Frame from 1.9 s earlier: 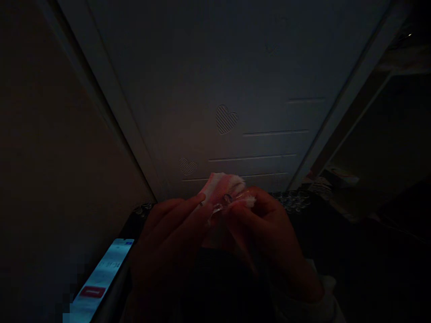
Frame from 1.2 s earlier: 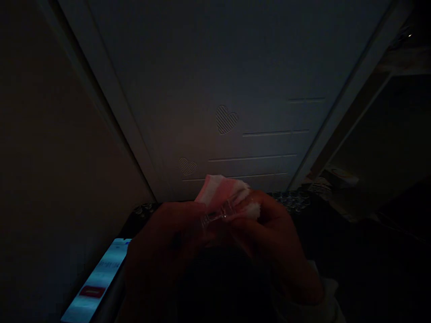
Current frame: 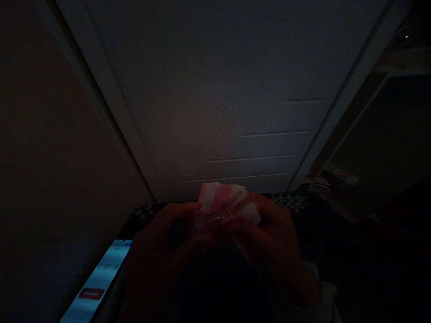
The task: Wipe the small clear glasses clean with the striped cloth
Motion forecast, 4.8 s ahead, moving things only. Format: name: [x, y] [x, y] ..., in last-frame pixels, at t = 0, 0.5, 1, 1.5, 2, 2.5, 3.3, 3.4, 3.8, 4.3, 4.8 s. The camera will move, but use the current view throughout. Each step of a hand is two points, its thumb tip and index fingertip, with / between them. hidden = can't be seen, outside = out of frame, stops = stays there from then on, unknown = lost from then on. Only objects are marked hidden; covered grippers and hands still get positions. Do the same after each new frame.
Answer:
small clear stemmed glass: [222, 214] [221, 215] [227, 203] [223, 205] [221, 208] [219, 213] [216, 216] [215, 214] [223, 209] [219, 214] [216, 218]
pink and white striped cloth: [228, 203] [228, 203] [226, 222] [224, 226] [224, 223] [227, 216] [227, 219] [227, 216] [228, 221] [227, 225] [227, 225]
left hand: [194, 226]/[201, 208] [196, 221]/[202, 208] [202, 223]/[207, 201] [192, 223]/[203, 209] [196, 220]/[201, 207] [192, 222]/[198, 209] [199, 213]/[207, 235] [199, 215]/[206, 215] [206, 222]/[211, 211] [204, 226]/[204, 220] [206, 226]/[207, 243]
right hand: [223, 219]/[230, 228] [222, 218]/[230, 232] [228, 207]/[232, 206] [222, 209]/[226, 208] [220, 210]/[228, 214] [223, 219]/[232, 220] [218, 222]/[221, 227] [220, 219]/[225, 222] [226, 209]/[234, 208] [221, 218]/[228, 218] [219, 221]/[224, 224]

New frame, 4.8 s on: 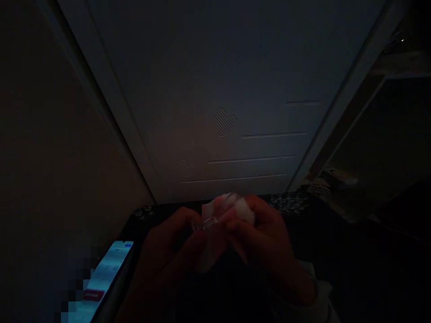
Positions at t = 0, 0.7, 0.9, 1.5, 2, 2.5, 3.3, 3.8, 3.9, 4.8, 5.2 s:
small clear stemmed glass: [215, 218] [224, 209] [225, 210] [224, 211] [220, 213] [217, 213] [221, 213] [221, 217] [220, 214] [209, 221] [208, 223]
pink and white striped cloth: [226, 224] [230, 226] [230, 226] [230, 226] [229, 224] [227, 223] [231, 226] [233, 230] [232, 225] [222, 222] [226, 225]
left hand: [206, 226]/[206, 243] [208, 222]/[210, 211] [209, 222]/[210, 209] [206, 224]/[205, 210] [203, 226]/[203, 218] [197, 212]/[196, 243] [207, 224]/[207, 213] [208, 222]/[212, 234] [206, 214]/[214, 215] [220, 232]/[215, 215] [221, 231]/[218, 219]
right hand: [218, 221]/[223, 224] [226, 209]/[231, 207] [226, 207]/[231, 208] [225, 207]/[233, 210] [221, 211]/[228, 216] [217, 221]/[220, 228] [224, 211]/[231, 216] [223, 221]/[228, 226] [226, 219]/[228, 224] [221, 239]/[211, 232] [221, 243]/[226, 218]

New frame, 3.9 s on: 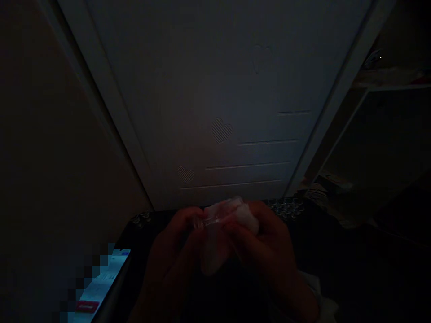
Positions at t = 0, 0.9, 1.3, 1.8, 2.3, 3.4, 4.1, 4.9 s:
small clear stemmed glass: [215, 218] [205, 225] [203, 227] [202, 228] [206, 228] [201, 231] [198, 228] [198, 228]
pink and white striped cloth: [226, 229] [216, 226] [220, 228] [221, 234] [216, 231] [216, 228] [213, 223] [215, 225]
left hand: [202, 219]/[209, 220] [215, 236]/[210, 219] [216, 234]/[212, 222] [214, 234]/[209, 222] [212, 232]/[210, 224] [208, 232]/[211, 224] [203, 217]/[205, 209] [206, 225]/[210, 212]
right hand: [220, 223]/[222, 227] [216, 242]/[206, 235] [217, 247]/[220, 222] [218, 251]/[216, 230] [218, 248]/[206, 239] [214, 242]/[203, 244] [206, 230]/[200, 240] [208, 232]/[199, 235]

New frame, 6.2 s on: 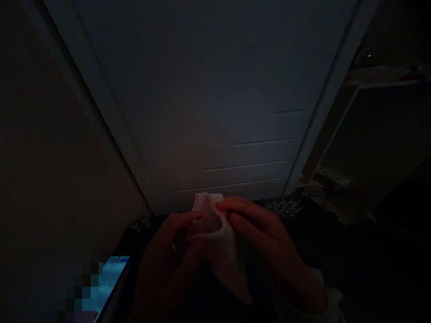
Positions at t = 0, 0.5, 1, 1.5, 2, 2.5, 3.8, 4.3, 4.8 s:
small clear stemmed glass: [195, 229] [197, 230] [196, 228] [196, 231] [197, 233] [197, 233] [199, 235] [213, 219] [215, 218]
pink and white striped cloth: [218, 237] [215, 227] [212, 233] [213, 228] [215, 230] [211, 224] [208, 223] [213, 212] [212, 209]
left hand: [199, 232]/[202, 220] [204, 238]/[210, 224] [202, 230]/[205, 218] [205, 229]/[208, 219] [200, 231]/[206, 218] [198, 239]/[202, 216] unknown
right hand: [225, 217]/[212, 210] [217, 224]/[210, 206] [217, 223]/[203, 230] [207, 240]/[195, 243] [204, 235]/[193, 240] [207, 238]/[197, 244] [208, 237]/[192, 245] [221, 221]/[215, 223] [220, 225]/[215, 220]

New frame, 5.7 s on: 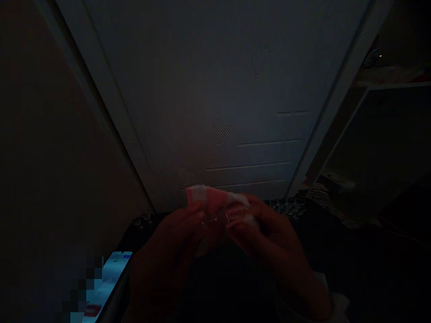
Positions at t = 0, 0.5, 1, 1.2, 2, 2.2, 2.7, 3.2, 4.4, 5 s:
pink and white striped cloth: [218, 210] [218, 211] [220, 211] [218, 209] [218, 213] [219, 212] [222, 216] [226, 216] [228, 218] [231, 212]
left hand: [194, 230]/[206, 217] [193, 230]/[204, 217] [207, 232]/[213, 223] [202, 238]/[209, 221] [199, 233]/[203, 224] [196, 230]/[201, 219] [206, 234]/[203, 218] [208, 233]/[205, 222] [210, 229]/[204, 215] [216, 228]/[217, 230]
right hand: [228, 226]/[225, 223] [230, 226]/[226, 226] [230, 228]/[226, 228] [229, 229]/[227, 229] [227, 229]/[224, 228] [228, 229]/[224, 231] [230, 221]/[228, 226] [232, 218]/[231, 225] [232, 215]/[234, 220] [230, 217]/[239, 219]

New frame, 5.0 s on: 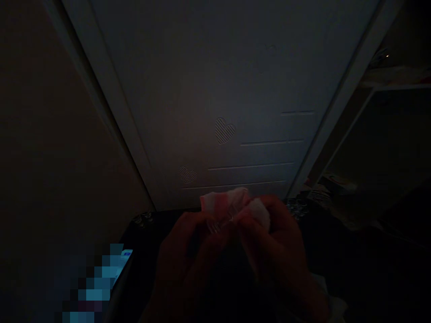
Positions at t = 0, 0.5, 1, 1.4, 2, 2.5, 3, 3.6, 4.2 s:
small clear stemmed glass: [228, 220] [233, 210] [232, 212] [235, 217] [239, 220] [230, 224] [223, 223] [220, 225] [225, 223]
pink and white striped cloth: [235, 212] [235, 214] [238, 209] [239, 208] [246, 209] [239, 214] [233, 219] [224, 260] [231, 254]
left hand: [220, 227]/[220, 230] [222, 240]/[205, 203] [215, 224]/[214, 213] [220, 231]/[219, 218] [216, 224]/[226, 249] [210, 224]/[214, 251] [203, 220]/[211, 223] [200, 219]/[205, 211] [206, 224]/[207, 209]
right hand: [234, 217]/[243, 219] [237, 212]/[247, 213] [235, 216]/[248, 216] [236, 214]/[258, 217] [241, 219]/[254, 211] unknown

